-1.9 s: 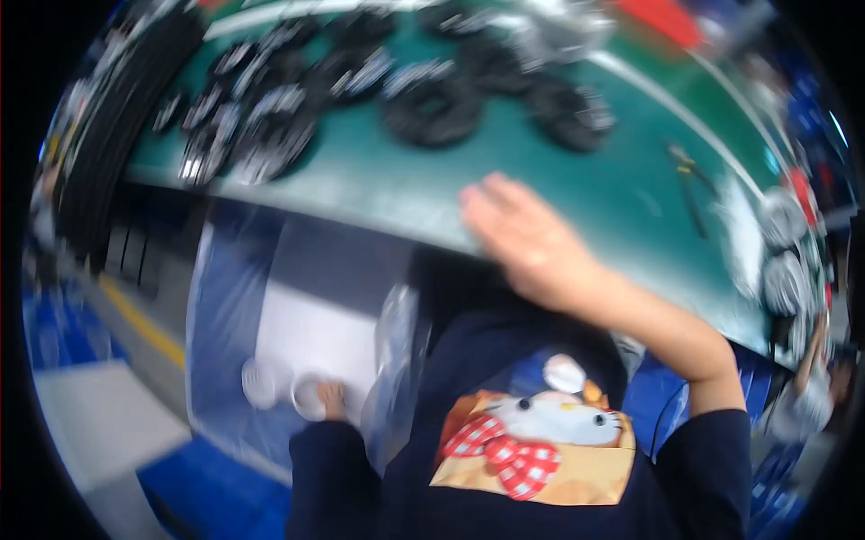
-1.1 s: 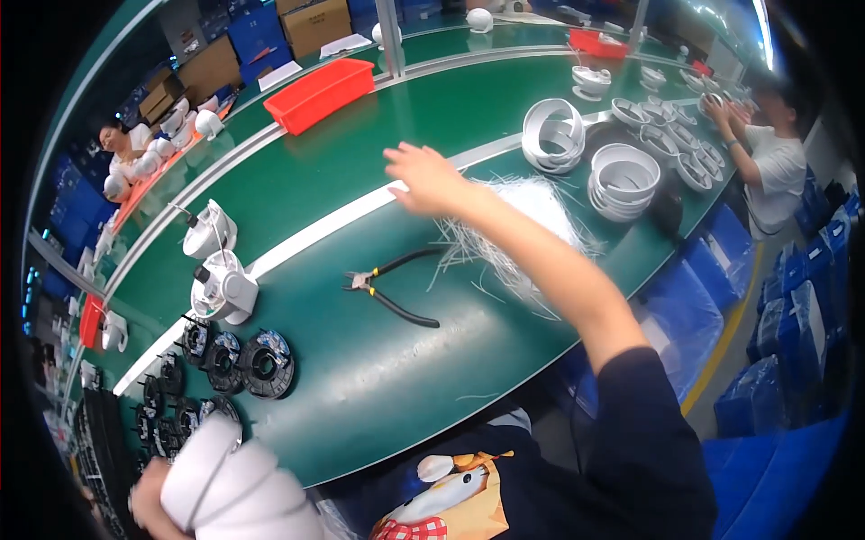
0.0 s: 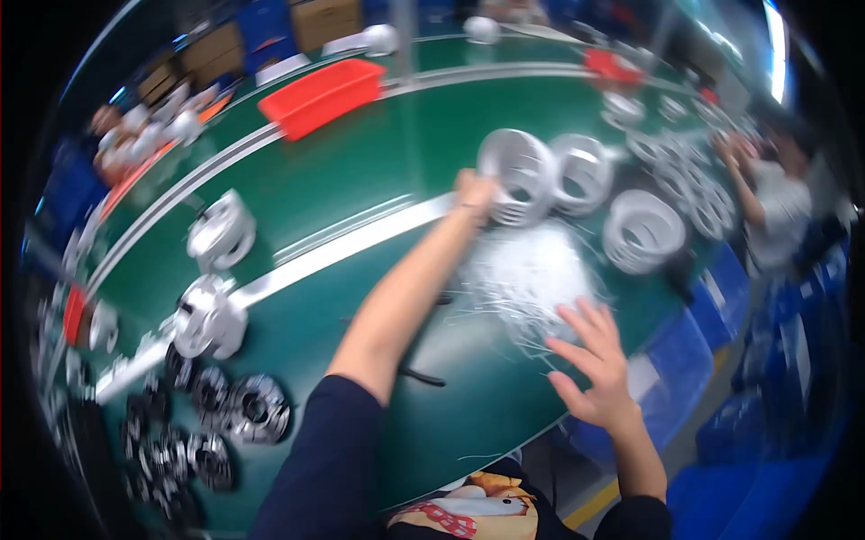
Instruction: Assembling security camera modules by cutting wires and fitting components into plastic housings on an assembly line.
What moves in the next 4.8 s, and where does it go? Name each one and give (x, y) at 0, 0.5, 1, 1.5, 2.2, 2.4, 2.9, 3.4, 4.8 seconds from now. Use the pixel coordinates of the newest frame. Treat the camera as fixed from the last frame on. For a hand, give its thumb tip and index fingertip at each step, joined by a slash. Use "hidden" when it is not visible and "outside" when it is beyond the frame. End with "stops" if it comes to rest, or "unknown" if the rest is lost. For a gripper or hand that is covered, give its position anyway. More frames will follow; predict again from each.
stack of white plastic rings: hidden hidden outside outside outside outside (193, 530) (425, 206) (436, 210)
black and yellow cutting pliers: (416, 367) (416, 367) (416, 367) (416, 367) (416, 367) (416, 367) (416, 367) (416, 367) (374, 112)
left hand: (500, 179)/(493, 181) (262, 327)/(278, 278) outside outside (375, 530)/(373, 533) outside outside/(151, 519) (399, 212)/(410, 208) (356, 164)/(343, 154)
right hand: (551, 375)/(551, 345) (381, 400)/(349, 410) (350, 496)/(293, 501) (330, 487)/(283, 494) (330, 491)/(298, 493) (329, 495)/(292, 501) (297, 521)/(279, 510) (303, 492)/(282, 491) (407, 96)/(392, 94)

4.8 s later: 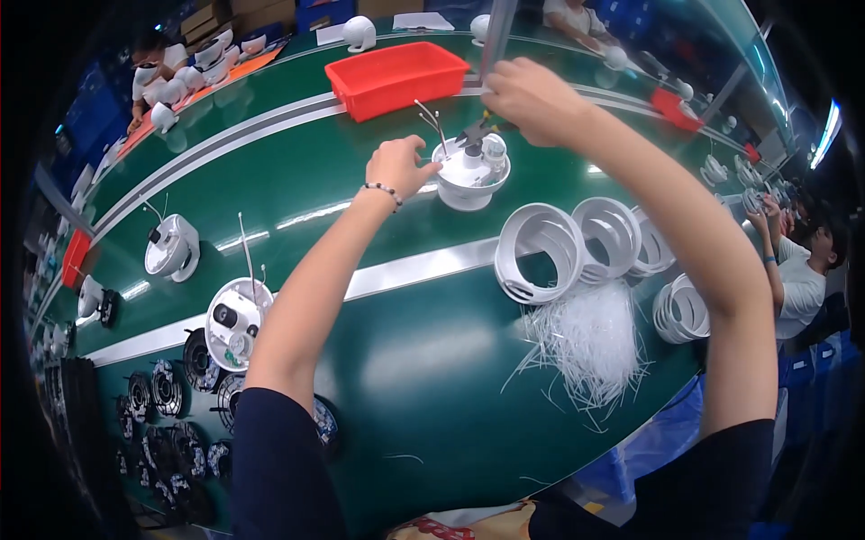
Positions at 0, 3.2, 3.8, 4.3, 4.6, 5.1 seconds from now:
black and yellow cutting pliers: (484, 124) (619, 280) (537, 288) (441, 244) (442, 244) (520, 237)
white camera body with wires: (172, 247) (172, 247) (304, 239) (370, 314) (390, 316) (397, 286)
left hand: (434, 167)/(419, 151) (324, 177)/(324, 191) (289, 246)/(303, 238) (351, 311)/(345, 277) (368, 311)/(359, 275) (371, 287)/(369, 267)
right hand: (519, 114)/(504, 107) (624, 282)/(611, 241) (566, 285)/(550, 241) (487, 229)/(462, 195) (482, 230)/(462, 201) (547, 239)/(535, 211)

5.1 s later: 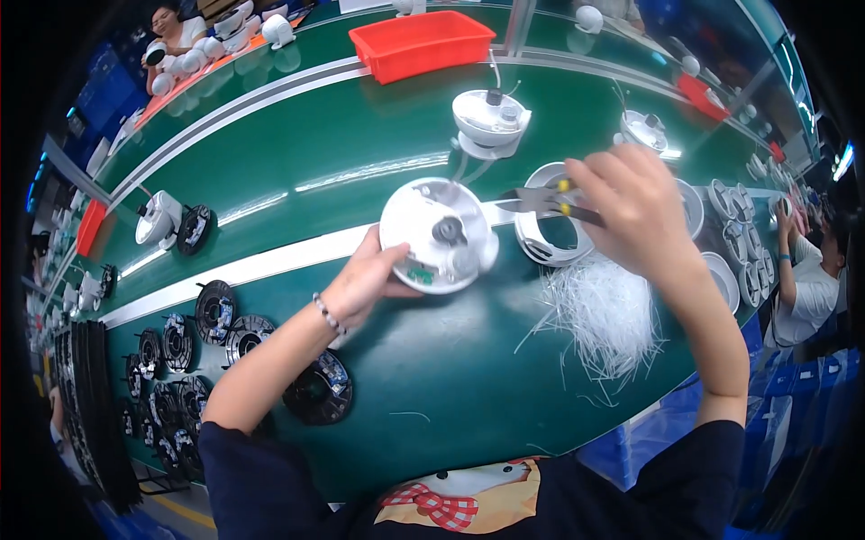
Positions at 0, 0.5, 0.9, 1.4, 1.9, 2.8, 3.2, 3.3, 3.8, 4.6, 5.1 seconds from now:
black and yellow cutting pliers: (561, 200) (507, 326) (422, 411) stops
white camera body with wires: (437, 235) (367, 142) stops
black disc with circuit board: (195, 229) (195, 229) (195, 229) (237, 201) (296, 357) (283, 329) (281, 351) (276, 356) (265, 362) (313, 217) (297, 218)
white plastic ring: hidden hidden hidden (558, 216) (442, 196) (279, 347) (243, 380) (238, 384) (236, 382) (305, 224) (301, 217)
left hand: (405, 238)/(403, 220) (306, 153)/(319, 173) (198, 219)/(185, 227) (216, 217)/(219, 208) (286, 375)/(276, 330) (305, 342)/(283, 303) (239, 310)/(303, 281) (248, 307)/(301, 285) (239, 314)/(307, 280) (305, 175)/(340, 173) (262, 183)/(277, 192)
right hand: (587, 204)/(580, 174) (528, 333)/(506, 297) (446, 424)/(425, 387) (572, 181)/(578, 171) (527, 204)/(517, 151) (345, 341)/(369, 227) (314, 390)/(323, 244) (312, 390)/(316, 246) (306, 384)/(323, 250) (453, 227)/(466, 165) (574, 147)/(570, 137)

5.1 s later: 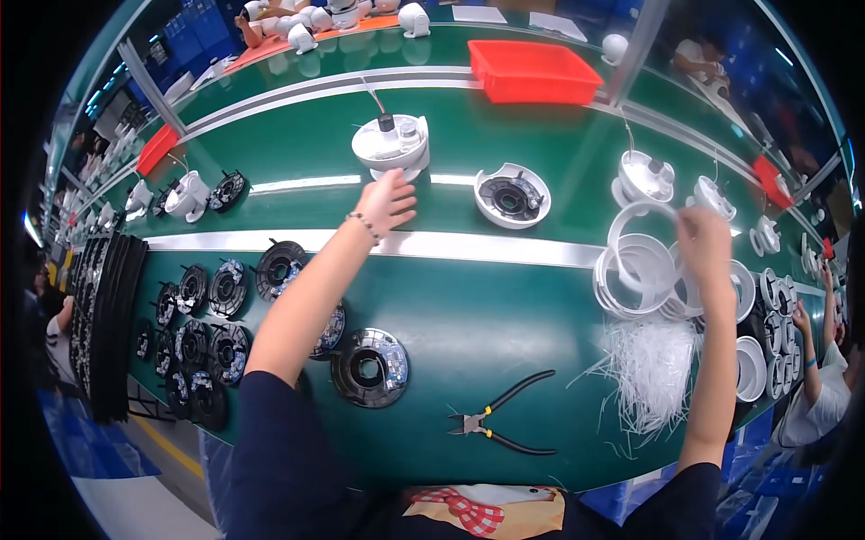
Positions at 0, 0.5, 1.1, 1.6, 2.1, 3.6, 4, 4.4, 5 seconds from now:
white plastic ring: (645, 251) (501, 344) (485, 331) (482, 291) (490, 286) (484, 316) (485, 312) (503, 312) (468, 178)
black disc with circuit board: (324, 328) (324, 328) (298, 323) (463, 283) (470, 288) (483, 314) (485, 315) (501, 312) (465, 176)
left hand: (399, 166)/(401, 182) (356, 172)/(352, 168) (300, 307)/(307, 284) (464, 237)/(469, 237) (398, 233)/(456, 233) (387, 233)/(478, 235) (388, 236)/(479, 243) (438, 262)/(488, 230) (424, 149)/(434, 153)
right hand: (680, 221)/(679, 212) (549, 349)/(532, 309) (510, 381)/(492, 279) (454, 347)/(514, 228) (441, 340)/(525, 226) (455, 372)/(495, 223) (445, 359)/(520, 226) (443, 358)/(539, 242) (512, 480)/(513, 397)

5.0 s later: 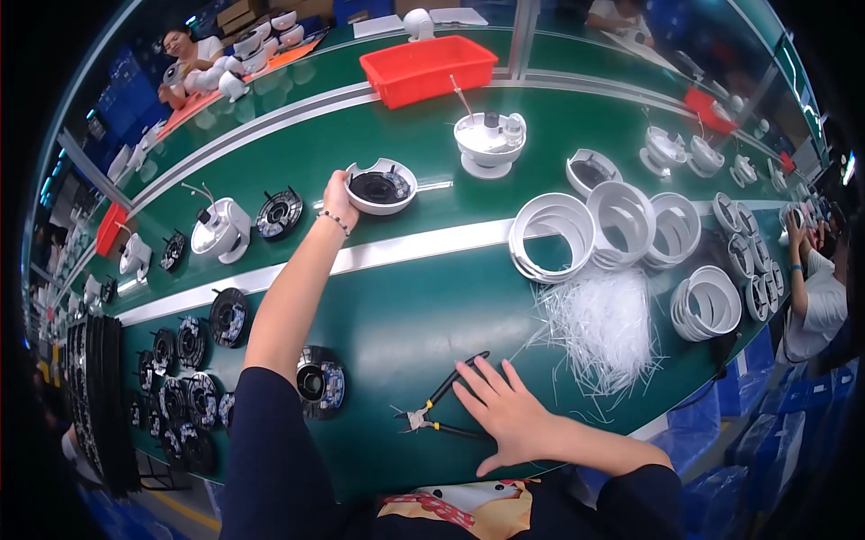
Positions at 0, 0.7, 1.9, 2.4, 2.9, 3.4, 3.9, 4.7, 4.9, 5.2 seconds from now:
black and yellow cutting pliers: (437, 413) (558, 225) (556, 124) (576, 81) (501, 134) (471, 164) (424, 128) (354, 151) (401, 103) (392, 48)
white plastic ring: (380, 188) (481, 159) stops
black disc with circuit board: (380, 186) (483, 160) stops
black disc with circuit board: (280, 213) (280, 213) (280, 213) (280, 213) (381, 203) (369, 283) (323, 340) stops
left hand: (354, 170)/(365, 171) (483, 128)/(485, 123) (533, 120)/(532, 116) (554, 143)/(553, 141) (380, 202)/(385, 166) (368, 272)/(369, 253) (320, 214)/(316, 212) (326, 160)/(322, 159) (335, 162)/(337, 161) (372, 234)/(381, 201)
right hand: (484, 463)/(466, 380) (605, 275)/(591, 200) (575, 138)/(579, 114) (604, 101)/(610, 75) (568, 175)/(555, 119) (560, 205)/(537, 139) (494, 146)/(470, 96) (404, 145)/(390, 123) (462, 107)/(441, 80) (466, 65)/(442, 25)

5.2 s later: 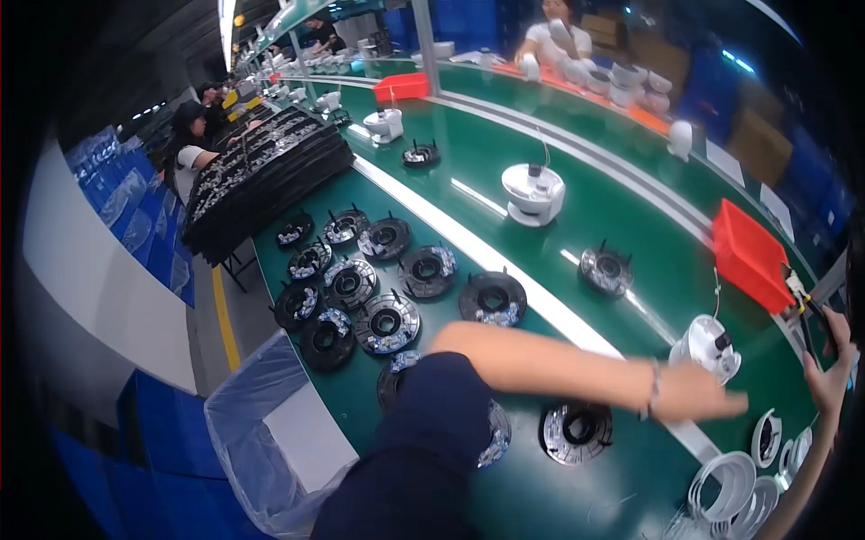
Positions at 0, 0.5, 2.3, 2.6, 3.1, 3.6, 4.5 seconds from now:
black and yellow cutting pliers: (806, 305) (698, 285) (625, 211) (639, 216) (655, 228) (699, 513) outside
black disc with circuit board: (605, 270) (605, 270) (605, 270) (605, 270) (605, 270) (605, 270) (688, 346)
left hand: (691, 412)/(717, 400) (596, 249)/(606, 237) (589, 192)/(589, 190) (608, 202)/(606, 197) (619, 211)/(618, 205) (689, 420)/(721, 429) (699, 339)/(702, 333)
right hand: (813, 360)/(828, 317) (714, 331)/(727, 288) (642, 232)/(645, 213) (658, 233)/(658, 214) (675, 244)/(674, 229) (687, 515)/(717, 487) outside

